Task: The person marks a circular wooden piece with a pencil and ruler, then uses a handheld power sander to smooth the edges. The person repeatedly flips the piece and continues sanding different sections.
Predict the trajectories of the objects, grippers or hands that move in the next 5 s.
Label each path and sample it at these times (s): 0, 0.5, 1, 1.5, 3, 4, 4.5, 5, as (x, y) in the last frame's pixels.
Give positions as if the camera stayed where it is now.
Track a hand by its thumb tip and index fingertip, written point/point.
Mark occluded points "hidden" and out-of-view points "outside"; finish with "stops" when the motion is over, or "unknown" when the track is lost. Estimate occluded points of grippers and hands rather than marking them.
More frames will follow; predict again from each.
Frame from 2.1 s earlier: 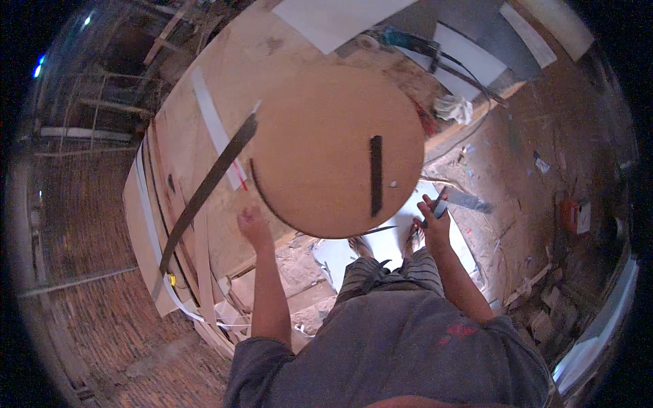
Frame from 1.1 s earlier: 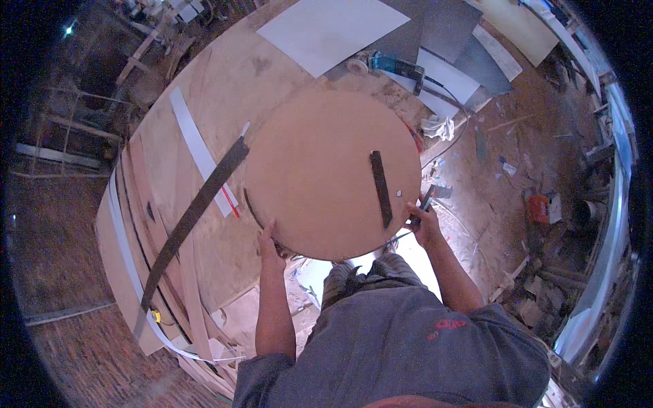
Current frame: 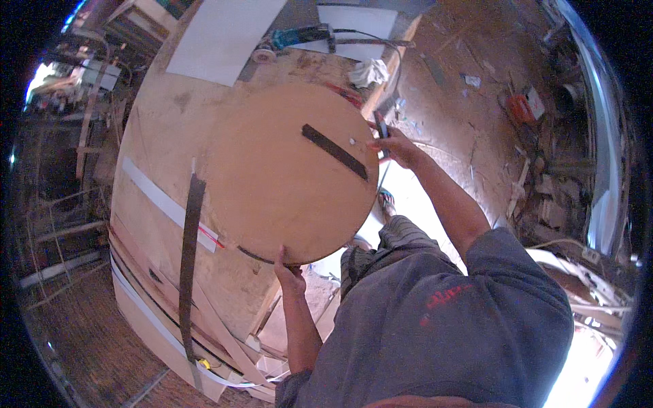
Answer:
steel try square with grey handle: (384, 112) (383, 90) (422, 148) (376, 147) (371, 148) (361, 147) (405, 128) (373, 162)
left hand: (281, 247)/(285, 242) (294, 245)/(302, 244) (272, 188)/(265, 186) (272, 151)/(251, 140) stops
right hand: (371, 142)/(366, 123) (359, 116)/(358, 111) (420, 176)/(419, 175) (390, 198)/(386, 188) (392, 200)/(387, 193) (389, 197)/(391, 188) (418, 156)/(425, 149) (385, 220)/(393, 212)

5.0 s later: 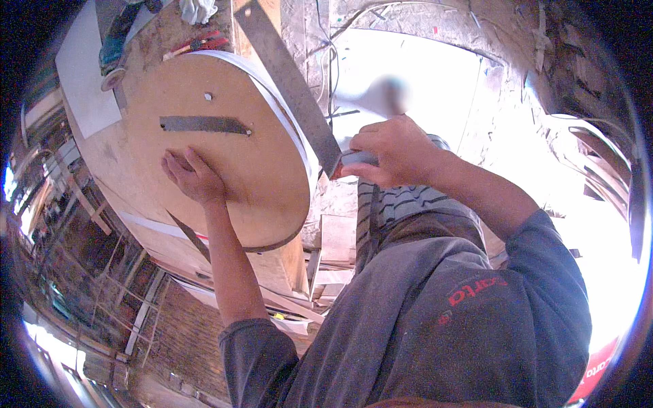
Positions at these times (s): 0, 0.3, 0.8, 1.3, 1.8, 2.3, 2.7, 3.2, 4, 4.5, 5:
steel try square with grey handle: (296, 97) (296, 105) (293, 109) (290, 95) (301, 124) (279, 130) (331, 112) (324, 151) (308, 156) (299, 156) (334, 174)
left hand: (190, 148)/(168, 152) (189, 145)/(167, 148) (188, 145)/(167, 149) (189, 147)/(167, 151) (188, 143)/(166, 148) (185, 140)/(165, 146) (187, 135)/(165, 140) (187, 124)/(162, 129) (183, 129)/(160, 134) (181, 129)/(159, 135) (190, 124)/(159, 131)
right hand: (348, 176)/(361, 154) (353, 178)/(365, 156) (363, 170)/(376, 149) (343, 151)/(356, 128) (348, 200)/(365, 182) (323, 195)/(339, 173) (352, 160)/(370, 140) (329, 220)/(343, 204) (327, 216)/(339, 200) (334, 199)/(349, 177) (323, 219)/(338, 205)

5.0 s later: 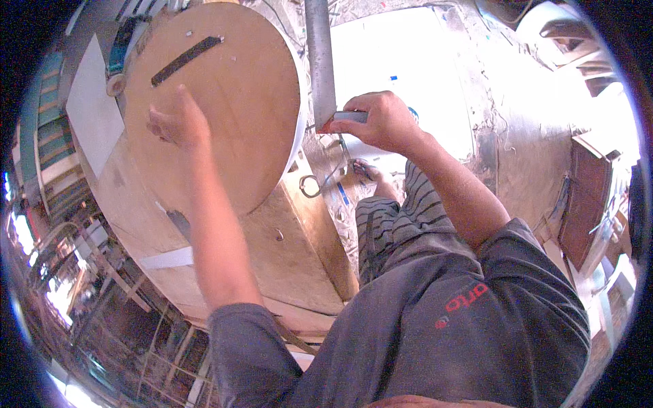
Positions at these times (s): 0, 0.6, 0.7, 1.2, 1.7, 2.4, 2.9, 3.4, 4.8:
steel try square with grey handle: (321, 69) (316, 76) (321, 78) (302, 88) (309, 94) (318, 71) (313, 113) (307, 119) (334, 84)
long white edging offcut: hidden (260, 58) (266, 55) (240, 68) (217, 91) stops
left hand: (180, 88)/(154, 108) (273, 62)/(264, 68) (271, 61)/(262, 67) (256, 81)/(252, 89) (216, 122)/(188, 103) (217, 120)/(188, 102) (215, 117)/(186, 99) stops
right hand: (332, 128)/(347, 119) (332, 144)/(349, 133) (336, 145)/(351, 134) (335, 156)/(345, 143) (337, 160)/(344, 147) (337, 109)/(347, 97) (318, 180)/(334, 164) (316, 188)/(328, 172) (338, 106)/(348, 102)

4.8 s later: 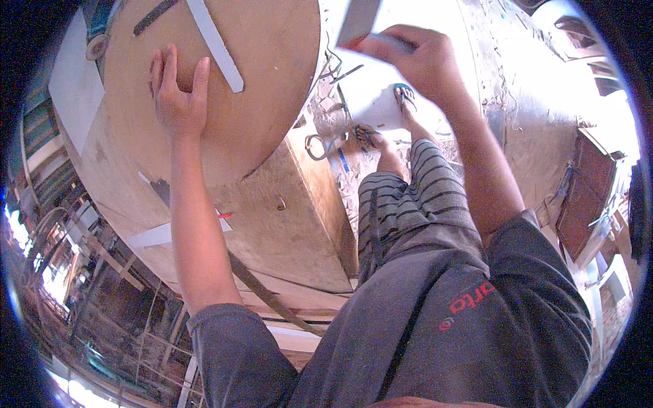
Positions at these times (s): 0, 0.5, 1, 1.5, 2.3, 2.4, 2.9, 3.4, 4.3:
steel try square with grey handle: (358, 22) (324, 87) (294, 82) (313, 85) (274, 104) (277, 105) (280, 124) (264, 131) (521, 63)
left hand: (205, 61)/(173, 47) (206, 60)/(172, 45) (209, 58)/(174, 42) (211, 57)/(174, 42) (204, 58)/(171, 45) (207, 55)/(171, 46) (211, 55)/(171, 44) (207, 55)/(171, 43) (261, 64)/(216, 51)
right hand: (363, 46)/(371, 46) (306, 168)/(324, 153) (293, 155)/(314, 144) (314, 155)/(336, 140) (280, 169)/(299, 156) (286, 169)/(304, 157) (280, 195)/(297, 184) (270, 195)/(287, 183) (491, 115)/(500, 116)

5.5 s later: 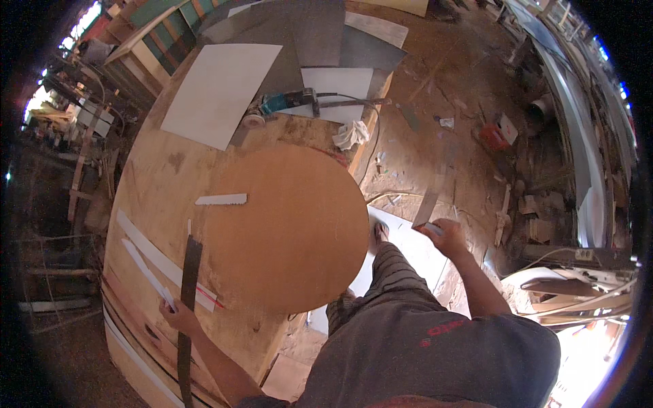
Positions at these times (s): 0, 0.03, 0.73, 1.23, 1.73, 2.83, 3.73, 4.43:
steel try square with grey handle: (428, 202) (431, 182) (299, 63) (314, 75) (331, 88) hidden hidden hidden
short dark strip: hidden hidden hidden (210, 228) hidden hidden (223, 362) (223, 362)
long white edging offcut: (146, 271) (146, 271) (206, 194) (193, 207) (225, 359) (226, 375) stops
short white edging offcut: (221, 200) (221, 200) (223, 216) (209, 229) (241, 366) hidden hidden hidden
teal angle grinder with sanding disc: (282, 102) (282, 102) (282, 102) (278, 99) (382, 127) (409, 298) (360, 327) (310, 332)
left hand: (173, 301)/(163, 299) (175, 300)/(165, 298) (221, 211)/(212, 227) (225, 243)/(219, 249) (257, 372)/(249, 379) (413, 342)/(408, 317) (361, 374)/(364, 351) (251, 271)/(222, 233)
right hand: (421, 228)/(432, 224) (421, 221)/(433, 216) (303, 88)/(298, 74) (298, 104)/(281, 88) (391, 145)/(386, 129) (436, 313)/(404, 280) (386, 323)/(357, 314) (308, 351)/(326, 321)

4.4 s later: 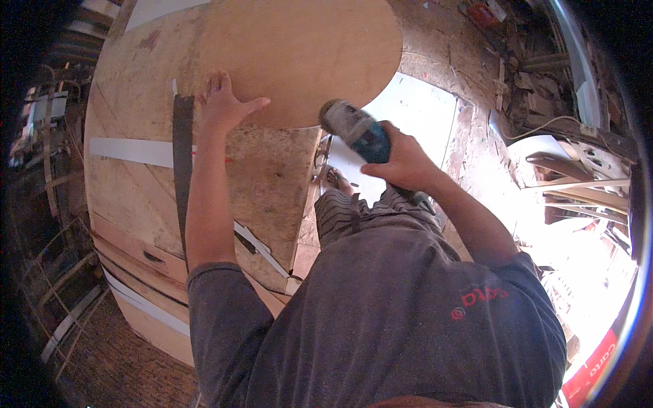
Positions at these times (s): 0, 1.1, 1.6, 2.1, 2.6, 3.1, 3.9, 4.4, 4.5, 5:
teal angle grinder with sanding disc: (365, 137) (326, 138) (400, 128) (417, 124) (339, 135) (383, 122) (405, 99) (429, 46) (429, 36) (406, 98)
left hand: (264, 103)/(221, 72) (271, 108)/(225, 69) (267, 109)/(222, 73) (295, 129)/(263, 78) (256, 111)/(260, 78) (258, 110)/(256, 81) (334, 116)/(280, 80) (337, 131)/(279, 89) (338, 130)/(281, 86) (334, 130)/(286, 82)
right hand: (365, 170)/(377, 129) (330, 171)/(335, 128) (398, 159)/(411, 126) (413, 153)/(419, 125) (346, 165)/(353, 129) (384, 151)/(394, 115) (423, 121)/(415, 95) (444, 66)/(430, 36) (442, 56)/(430, 25) (424, 118)/(411, 89)

